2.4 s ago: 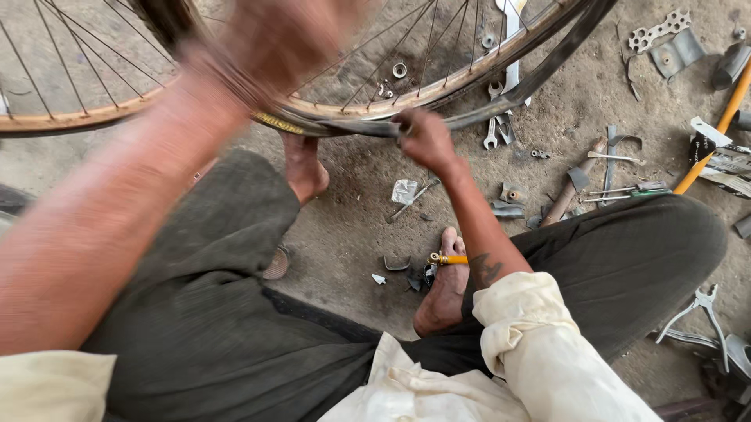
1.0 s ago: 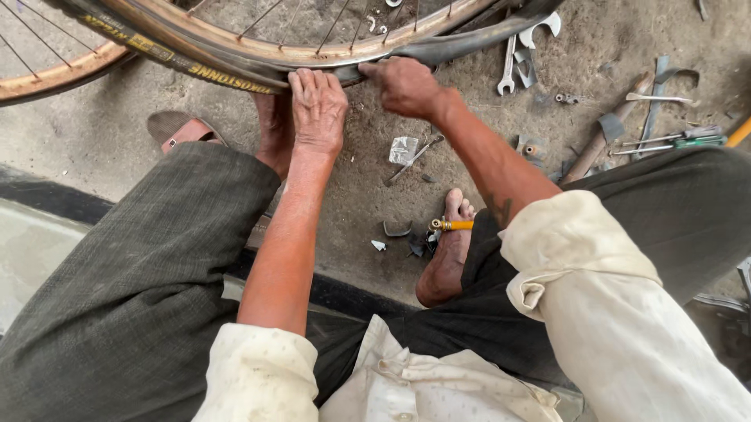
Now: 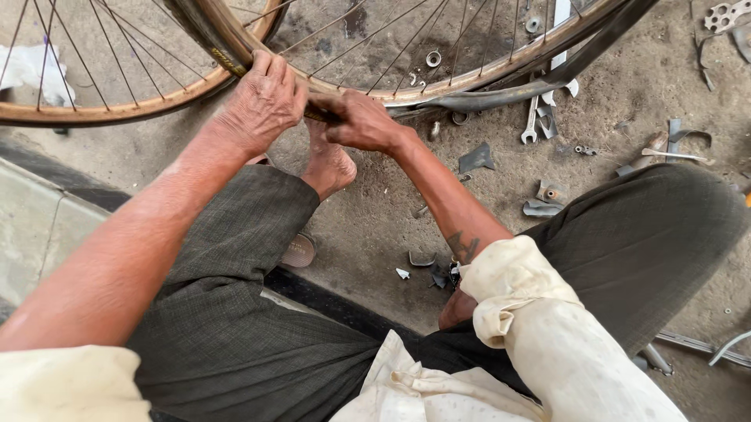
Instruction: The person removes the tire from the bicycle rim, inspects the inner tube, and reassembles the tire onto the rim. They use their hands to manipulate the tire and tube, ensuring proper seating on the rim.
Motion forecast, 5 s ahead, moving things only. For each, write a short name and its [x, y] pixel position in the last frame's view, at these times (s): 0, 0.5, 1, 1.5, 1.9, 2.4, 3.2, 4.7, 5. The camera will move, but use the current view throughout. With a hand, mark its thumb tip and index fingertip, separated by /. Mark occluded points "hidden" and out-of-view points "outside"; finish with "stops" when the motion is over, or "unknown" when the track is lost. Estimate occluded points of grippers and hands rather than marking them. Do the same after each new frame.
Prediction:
spoked bicycle wheel with black tire: [399, 47] [411, 11] [422, 6] [440, 6] [404, 12] outside outside outside outside
gray rubber inner tube: [505, 96] [521, 92] [522, 93] [532, 97] [529, 99] [550, 89] [567, 91] [535, 94] [525, 98]
left hand: [286, 96]/[283, 75] [251, 42]/[243, 26] outside outside outside outside outside [329, 94]/[312, 84] [317, 102]/[304, 94]
right hand: [332, 137]/[305, 98] [316, 120]/[297, 101] [317, 103]/[324, 120] [252, 103]/[257, 61] [271, 112]/[252, 62] [247, 89]/[243, 68] outside outside outside

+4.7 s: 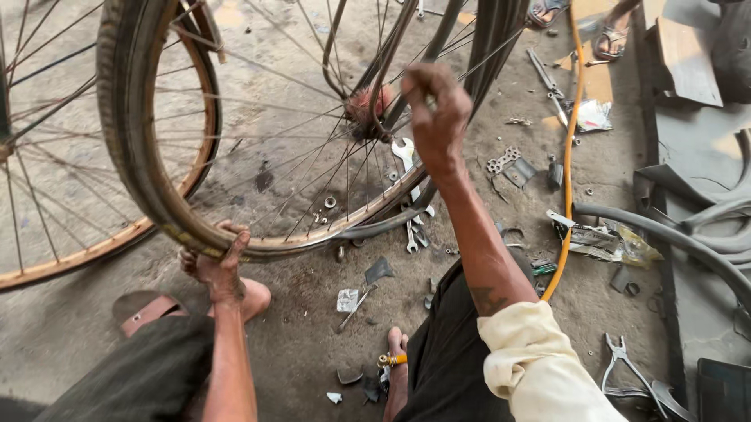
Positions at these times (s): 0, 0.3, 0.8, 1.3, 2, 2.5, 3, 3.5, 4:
spoked bicycle wheel with black tire: [311, 111] [298, 125] [307, 145] [292, 172] [291, 177] [301, 191] [299, 192] [295, 178] [287, 183]
gray rubber inner tube: [405, 216] [399, 219] [336, 266] [319, 258] [342, 240] [346, 237] [344, 231] [349, 231] [342, 241]
left hand: [247, 233]/[230, 228] [237, 241]/[224, 235] [167, 89]/[151, 68] [219, 170]/[221, 154] [211, 219]/[221, 206] [159, 236]/[176, 224] [166, 220]/[182, 199] [162, 232]/[169, 213] [166, 230]/[173, 212]
right hand: [412, 81]/[409, 79] [434, 107]/[433, 114] [405, 120]/[393, 122] [338, 190]/[341, 187] [276, 256]/[266, 231] [229, 210]/[226, 191] [238, 199]/[233, 198] [236, 197]/[232, 202] [234, 236]/[231, 227]

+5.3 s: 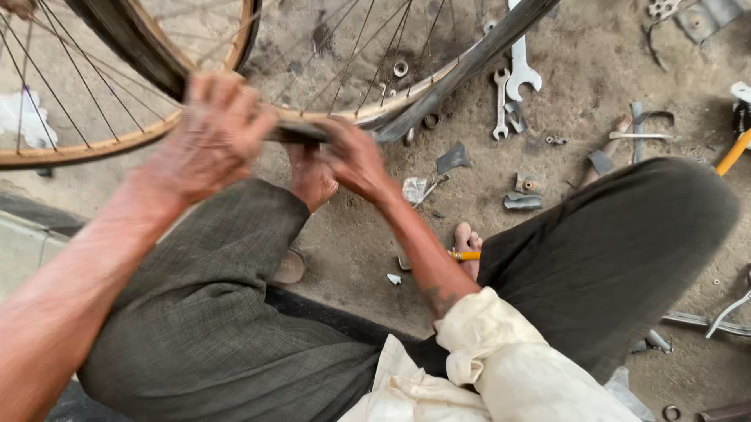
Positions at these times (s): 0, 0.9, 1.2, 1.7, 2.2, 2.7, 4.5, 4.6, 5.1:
spoked bicycle wheel with black tire: [329, 53] [306, 62] [306, 63] [317, 75] [342, 76] [355, 38] [326, 53] [324, 57] [341, 55]
gray rubber inner tube: [405, 122] [400, 124] [419, 102] [416, 109] [415, 107] [430, 96] [286, 150] [285, 151] [257, 127]
left hand: [256, 124]/[263, 109] [294, 148]/[303, 121] [302, 141]/[308, 119] [315, 138]/[311, 130] [320, 152]/[320, 117] [207, 32]/[184, 24] [176, 46]/[178, 9] [176, 55]/[184, 21] [155, 91]/[200, 70]
right hand: [317, 154]/[310, 119] [350, 149]/[350, 132] [360, 105]/[355, 105] [354, 118]/[344, 121] [359, 143]/[333, 127] [338, 131]/[333, 135] outside outside [258, 83]/[255, 43]

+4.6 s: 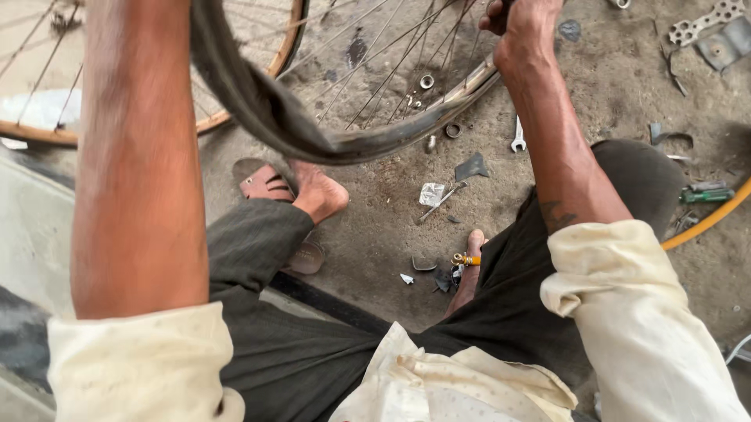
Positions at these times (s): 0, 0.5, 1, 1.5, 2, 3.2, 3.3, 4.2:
spoked bicycle wheel with black tire: [358, 64] [374, 60] [371, 65] [371, 61] [371, 60] [374, 73] [369, 78] [360, 88]
gray rubber inner tube: [317, 145] [296, 119] [293, 116] [294, 120] [369, 126] [354, 126] [362, 128] [347, 123]
left hand: [236, 54]/[246, 26] [218, 81]/[256, 65] [231, 83]/[229, 56] [235, 83]/[222, 76] [226, 104]/[227, 91] unknown
right hand: outside [301, 81]/[302, 47] [283, 46]/[275, 43] [280, 63]/[269, 37] [290, 131]/[276, 123] [389, 114]/[388, 112] [379, 140]/[380, 133] [340, 59]/[336, 68]

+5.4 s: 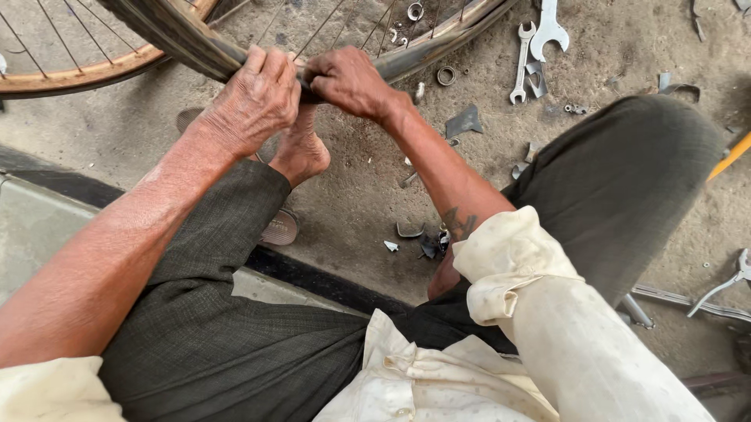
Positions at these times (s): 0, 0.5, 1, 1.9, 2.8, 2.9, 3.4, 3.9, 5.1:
spoked bicycle wheel with black tire: [323, 35] [315, 51] outside outside [327, 5] [326, 7] [322, 20] [292, 15] outside
gray rubber inner tube: [307, 77] [315, 81] [386, 66] [395, 64] [277, 74] [267, 62] outside [178, 4] outside
left hand: [273, 91]/[272, 75] [292, 99]/[285, 83] [253, 96]/[276, 50] outside outside unknown
right hand: [320, 81]/[309, 88] [327, 102]/[313, 103] [276, 88]/[298, 92] [239, 51]/[255, 59] unknown

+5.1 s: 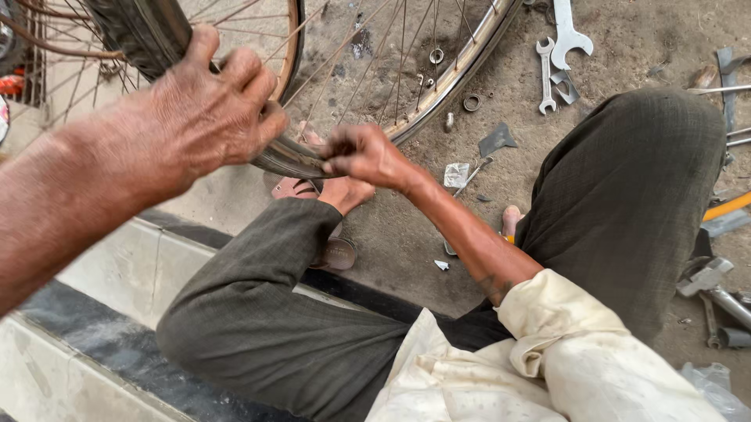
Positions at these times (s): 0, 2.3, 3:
spoked bicycle wheel with black tire: [323, 70] [382, 24] [391, 26]
left hand: [191, 131]/[255, 112] outside [156, 79]/[190, 83]
right hand: [329, 170]/[325, 163] [281, 131]/[268, 89] [266, 116]/[264, 106]

